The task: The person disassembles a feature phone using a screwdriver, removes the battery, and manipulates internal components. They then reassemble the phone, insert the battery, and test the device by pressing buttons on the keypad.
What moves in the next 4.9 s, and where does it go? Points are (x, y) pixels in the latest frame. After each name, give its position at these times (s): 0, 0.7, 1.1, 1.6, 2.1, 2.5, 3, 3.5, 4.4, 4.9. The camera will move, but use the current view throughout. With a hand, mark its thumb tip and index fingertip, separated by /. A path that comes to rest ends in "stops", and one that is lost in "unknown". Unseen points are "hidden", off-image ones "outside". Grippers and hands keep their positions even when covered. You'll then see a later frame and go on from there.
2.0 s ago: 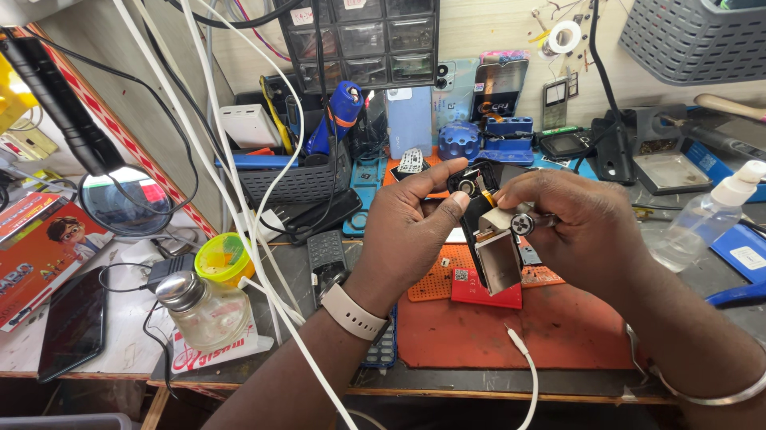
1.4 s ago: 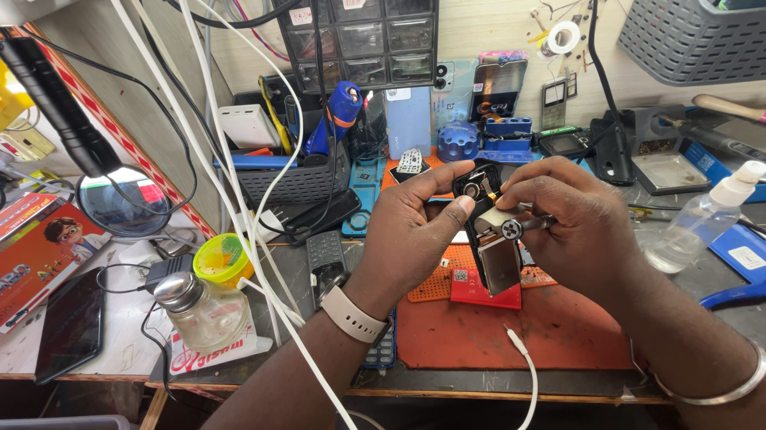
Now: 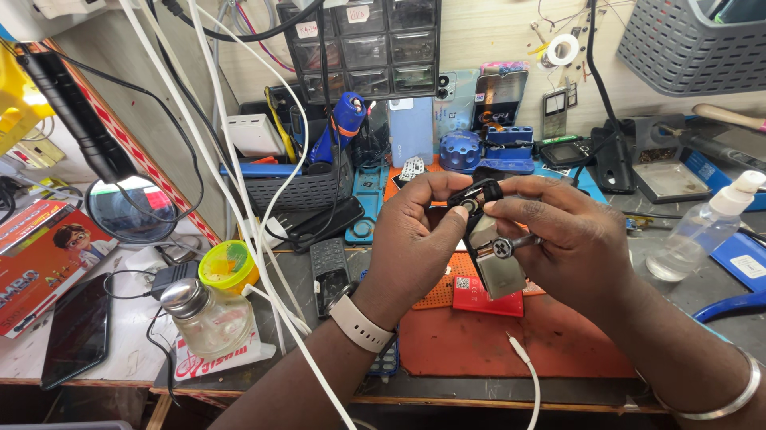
silver precision screwdriver: (515, 245) (501, 264) (498, 263) (495, 261) (493, 266) (498, 269) (544, 226) (526, 215) (524, 220) (533, 211)
left hand: (462, 212)/(469, 183) (477, 210)/(459, 189) (477, 206)/(472, 190) (478, 206)/(468, 176) (479, 207)/(474, 188) (478, 217)/(470, 204) (466, 208)/(460, 193) (465, 207)/(468, 191) (469, 207)/(471, 201) (486, 227)/(486, 204)
right hand: (498, 222)/(491, 202) (500, 238)/(509, 216) (501, 232)/(508, 217) (499, 236)/(504, 216) (498, 239)/(500, 219) (494, 240)/(496, 223) (506, 223)/(499, 187) (495, 223)/(489, 207) (497, 228)/(493, 221) (499, 213)/(503, 224)

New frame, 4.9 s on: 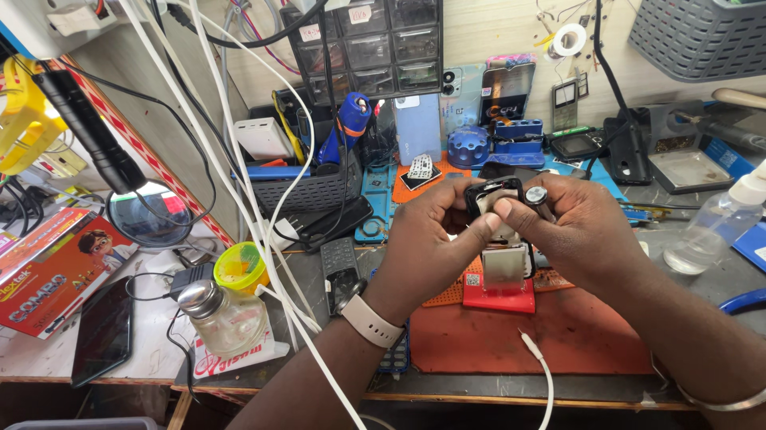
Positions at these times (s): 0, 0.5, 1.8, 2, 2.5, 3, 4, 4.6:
opened black feature phone with hanging display: (500, 240) (485, 229) (473, 230) (470, 230) (488, 243) (502, 257) (499, 252) (492, 252)
silver precision screwdriver: (540, 203) (571, 169) (558, 194) (560, 233) (573, 181) (545, 190) (550, 187) (540, 196)
small black plastic speaker cover: hidden (552, 258) (552, 258) (549, 256) (517, 205) (505, 211) (496, 210) (495, 207)
left hand: (491, 221)/(491, 197) (470, 208)/(476, 192) (460, 209)/(469, 183) (457, 210)/(467, 186) (474, 223)/(485, 191) (496, 230)/(506, 196) (483, 205)/(498, 211) (483, 212)/(491, 210)
right hand: (505, 207)/(509, 218) (532, 181)/(529, 189) (533, 235)/(544, 203) (552, 277)/(554, 232) (534, 214)/(541, 206) (512, 215)/(526, 199) (514, 211)/(518, 202) (512, 217)/(506, 206)

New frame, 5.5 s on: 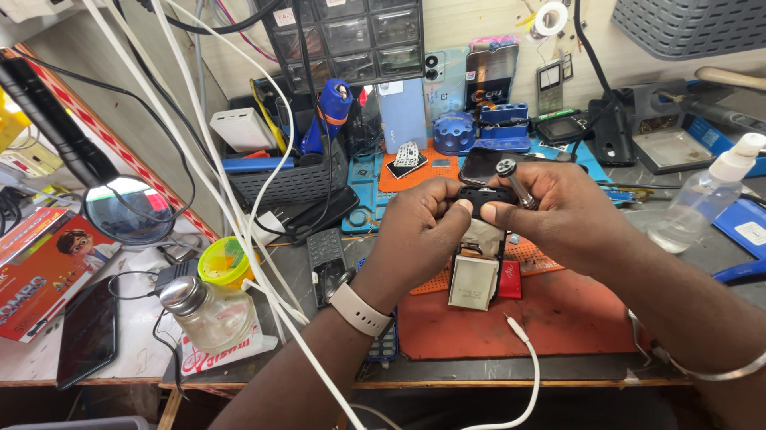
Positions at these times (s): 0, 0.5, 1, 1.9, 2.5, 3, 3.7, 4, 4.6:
opened black feature phone with hanging display: (479, 247) (479, 249) (469, 257) (441, 255) (458, 260) (464, 261) stops
silver precision screwdriver: (516, 183) (510, 183) (518, 180) (541, 201) (539, 204) (543, 168) (535, 174) (545, 166) (528, 177)
small black plastic speaker cover: (483, 201) (481, 200) (475, 208) (460, 209) (469, 215) (474, 216) (472, 211) (475, 212) (469, 212)
left hand: (468, 203)/(479, 198) (472, 208)/(469, 200) (463, 207)/(473, 204) (443, 206)/(450, 215) (456, 216)/(454, 196) (480, 232)/(487, 221) (482, 229)/(480, 224) (471, 217)/(472, 206) (462, 217)/(455, 188)
right hand: (489, 215)/(494, 208) (489, 214)/(479, 206) (493, 210)/(481, 196) (521, 208)/(521, 160) (513, 213)/(528, 176) (544, 165)/(555, 132) (528, 182)/(549, 149) (532, 178)/(557, 142) (507, 199)/(523, 156)

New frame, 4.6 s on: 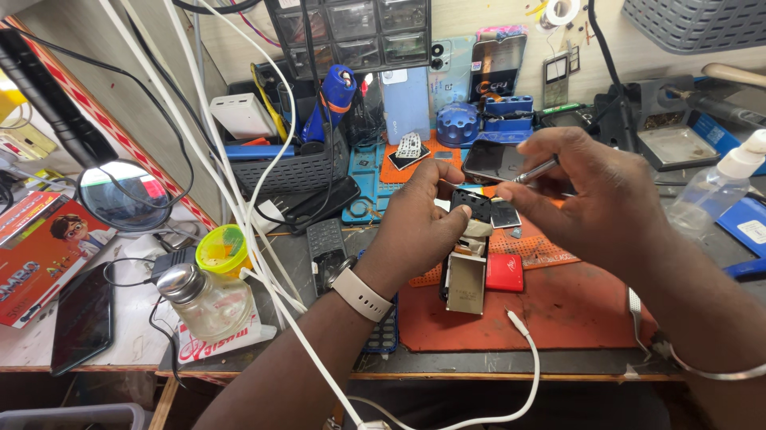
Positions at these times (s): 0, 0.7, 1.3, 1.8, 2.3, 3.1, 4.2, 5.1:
silver precision screwdriver: (536, 171) (530, 173) (530, 172) (555, 203) (559, 172) (542, 170) (526, 175) (520, 176)
left hand: (466, 211)/(460, 181) (461, 208)/(455, 181) (462, 213)/(456, 183) (447, 216)/(456, 191) (475, 227)/(482, 214) (486, 223)/(483, 221) (472, 221)/(465, 195) (472, 223)/(462, 191)
right hand: (514, 194)/(532, 150) (512, 186)/(525, 146) (507, 191)/(524, 147) (533, 215)/(535, 187) (539, 185)/(549, 156) (526, 185)/(541, 150) (510, 190)/(527, 155) (502, 195)/(522, 149)

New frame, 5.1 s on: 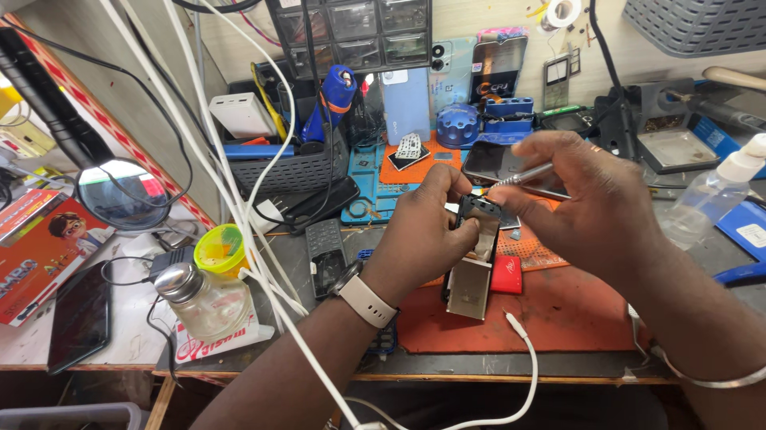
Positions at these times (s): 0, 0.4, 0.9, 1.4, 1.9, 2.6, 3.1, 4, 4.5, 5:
opened black feature phone with hanging display: (473, 257) (474, 258) (472, 258) (435, 216) (408, 190) (433, 228) (449, 239) stops
silver precision screwdriver: (521, 177) (518, 177) (514, 177) (540, 165) (484, 209) (522, 171) (534, 166) (523, 180) (522, 180) (518, 183)
small black plastic speaker cover: (482, 209) (483, 211) (481, 211) (440, 166) (390, 151) (434, 182) (458, 194) stops
left hand: (472, 224)/(462, 191) (475, 226)/(462, 194) (474, 222)/(462, 192) (428, 161)/(431, 164) (389, 167)/(381, 143) (423, 202)/(417, 159) (443, 214)/(446, 171) stops
right hand: (502, 195)/(523, 150) (506, 191)/(516, 146) (502, 194)/(514, 150) (524, 174)/(540, 132) (484, 218)/(481, 179) (522, 178)/(531, 141) (527, 178)/(540, 137) (503, 192)/(520, 160) (498, 197)/(516, 160) (497, 199)/(512, 165)

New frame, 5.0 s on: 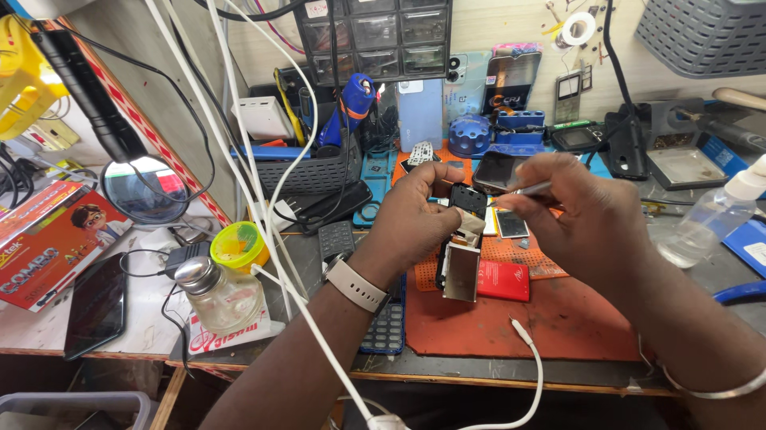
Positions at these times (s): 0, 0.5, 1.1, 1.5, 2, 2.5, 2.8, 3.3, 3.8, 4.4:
opened black feature phone with hanging display: (463, 242) (464, 245) (473, 234) (475, 242) (477, 251) (457, 230) (472, 237) (480, 237) (482, 236) (491, 214)
silver precision screwdriver: (529, 190) (525, 191) (517, 199) (519, 202) (533, 193) (495, 245) (524, 220) (538, 195) (539, 194) (548, 192)
left hand: (456, 216)/(460, 178) (457, 218)/(462, 182) (462, 220)/(465, 169) (473, 212)/(466, 178) (473, 200)/(470, 185) (440, 184)/(436, 170) (448, 175)/(452, 176) (465, 203)/(460, 176) (467, 204)/(464, 174) (478, 207)/(482, 207)
right hand: (508, 205)/(524, 173) (509, 203)/(516, 166) (485, 226)/(492, 178) (488, 212)/(495, 188) (500, 194)/(492, 191) (481, 297)/(473, 250) (486, 236)/(496, 216) (496, 203)/(501, 189) (499, 198)/(500, 197) (506, 202)/(501, 195)

